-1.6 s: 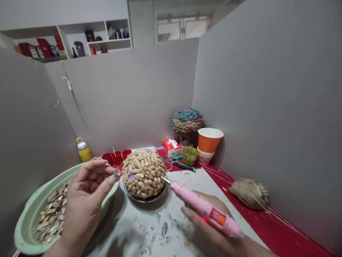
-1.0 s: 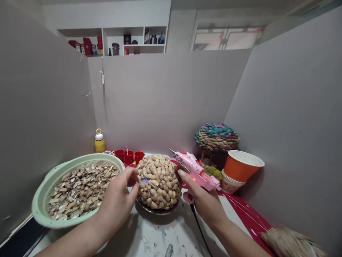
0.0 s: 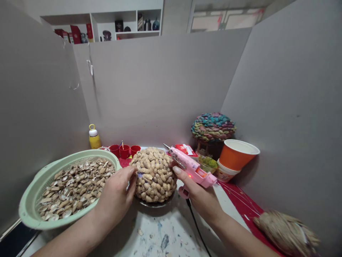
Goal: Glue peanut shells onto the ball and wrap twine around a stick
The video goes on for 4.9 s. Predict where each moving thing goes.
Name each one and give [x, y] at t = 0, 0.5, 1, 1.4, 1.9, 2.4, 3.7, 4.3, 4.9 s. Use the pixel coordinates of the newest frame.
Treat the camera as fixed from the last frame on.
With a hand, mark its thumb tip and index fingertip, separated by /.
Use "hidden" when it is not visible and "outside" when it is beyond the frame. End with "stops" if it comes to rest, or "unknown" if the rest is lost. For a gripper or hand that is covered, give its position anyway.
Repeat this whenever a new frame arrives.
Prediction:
left hand: [135, 178]/[140, 176] [134, 177]/[140, 171] [133, 180]/[139, 170] [134, 190]/[143, 176] [128, 209]/[138, 195] [131, 176]/[126, 161] [135, 174]/[135, 159] stops
right hand: [174, 167]/[172, 170] [174, 169]/[174, 177] [174, 169]/[172, 172] [174, 171]/[174, 178] [173, 171]/[176, 180] [173, 172]/[175, 175] [172, 172]/[176, 175] [172, 172]/[178, 176] [174, 171]/[180, 181]

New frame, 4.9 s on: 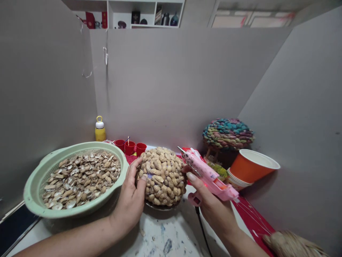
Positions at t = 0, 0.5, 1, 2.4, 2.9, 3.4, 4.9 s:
pink hot glue gun: [206, 175] [207, 175] [208, 174] [218, 169] [221, 165] [215, 161] [203, 162]
ball covered in peanut shells: [162, 176] [162, 177] [161, 179] [174, 178] [175, 177] [171, 177] [167, 175]
right hand: [187, 175]/[191, 185] [187, 174]/[190, 181] [188, 175]/[189, 177] [200, 167]/[193, 168] [202, 166]/[204, 175] [201, 160]/[198, 164] [191, 160]/[185, 158]

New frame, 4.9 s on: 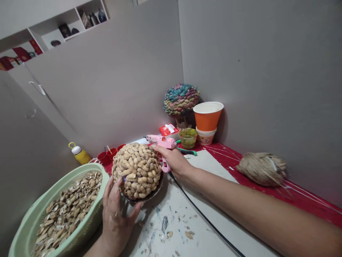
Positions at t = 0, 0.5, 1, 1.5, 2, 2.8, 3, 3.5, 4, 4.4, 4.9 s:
pink hot glue gun: [162, 142] [163, 139] [172, 128] [171, 131] [172, 124] [207, 98] [203, 99] [195, 106] [188, 155] [184, 181] [194, 195]
ball covered in peanut shells: [136, 171] [134, 168] [135, 161] [137, 165] [134, 163] [92, 120] [94, 120] [103, 128] [104, 125] [104, 122] [98, 139]
left hand: [136, 198]/[121, 185] [131, 196]/[117, 182] [128, 180]/[104, 160] [140, 187]/[110, 164] [129, 184]/[98, 165] [63, 147]/[93, 126] [73, 144]/[104, 126] [93, 148]/[114, 134] [87, 150]/[110, 133] [88, 153]/[109, 135] [70, 171]/[88, 156]
right hand: [151, 146]/[149, 146] [151, 143]/[151, 146] [159, 130]/[161, 137] [154, 135]/[158, 138] [157, 130]/[161, 137] [185, 100]/[185, 102] [182, 103]/[182, 105] [175, 110]/[175, 117] unknown

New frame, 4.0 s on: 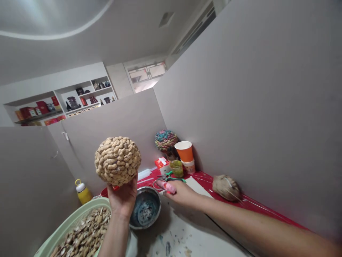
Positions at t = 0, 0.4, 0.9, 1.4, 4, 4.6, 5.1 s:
pink hot glue gun: [175, 179] [178, 203] [186, 213] [191, 220] stops
ball covered in peanut shells: [118, 161] [118, 158] [114, 171] [133, 185] [140, 200] stops
metal bowl: [144, 208] [144, 208] [144, 208] [144, 214] [145, 221] stops
left hand: [111, 178]/[123, 166] [113, 179]/[123, 167] [103, 192]/[110, 182] [128, 202]/[104, 189] [142, 239]/[146, 235] [141, 237]/[146, 236] [146, 240]/[147, 233]

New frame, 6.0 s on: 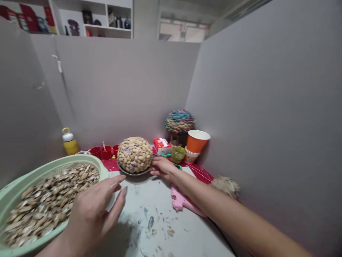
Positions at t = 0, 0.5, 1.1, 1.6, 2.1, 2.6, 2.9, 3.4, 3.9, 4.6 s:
green colander of peanut shells: [49, 202] [49, 202] [52, 206] [77, 193] [72, 192] stops
thin wooden stick: hidden hidden hidden hidden hidden outside outside [149, 243] [170, 176] [155, 190]
left hand: [123, 194]/[127, 182] [112, 173]/[118, 165] [4, 199]/outside [21, 203]/[20, 193] unknown
right hand: [149, 159]/[148, 160] [182, 166]/[181, 173] [146, 208]/[147, 215] [146, 213]/[147, 220] [144, 216]/[147, 225] [147, 213]/[146, 220] [145, 216]/[148, 225] [174, 193]/[163, 194] [201, 169]/[195, 174] [189, 178]/[184, 181]

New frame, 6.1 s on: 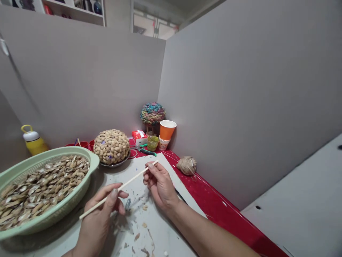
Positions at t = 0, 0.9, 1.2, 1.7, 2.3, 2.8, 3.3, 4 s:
thin wooden stick: [119, 190] [108, 185] [115, 176] [116, 178] [106, 176] [108, 181] [107, 186] [116, 199]
left hand: [117, 189]/[122, 186] [99, 180]/[108, 184] [85, 175]/[95, 178] [83, 171]/[95, 174] [79, 159]/[83, 159] [87, 161]/[89, 158] [81, 160]/[86, 160] [128, 190]/[128, 188]
right hand: [148, 164]/[148, 167] [134, 174]/[142, 189] [143, 164]/[147, 177] [143, 168]/[140, 171] [138, 173]/[131, 199] [143, 207]/[145, 215] [137, 208]/[147, 222] [177, 158]/[178, 153]

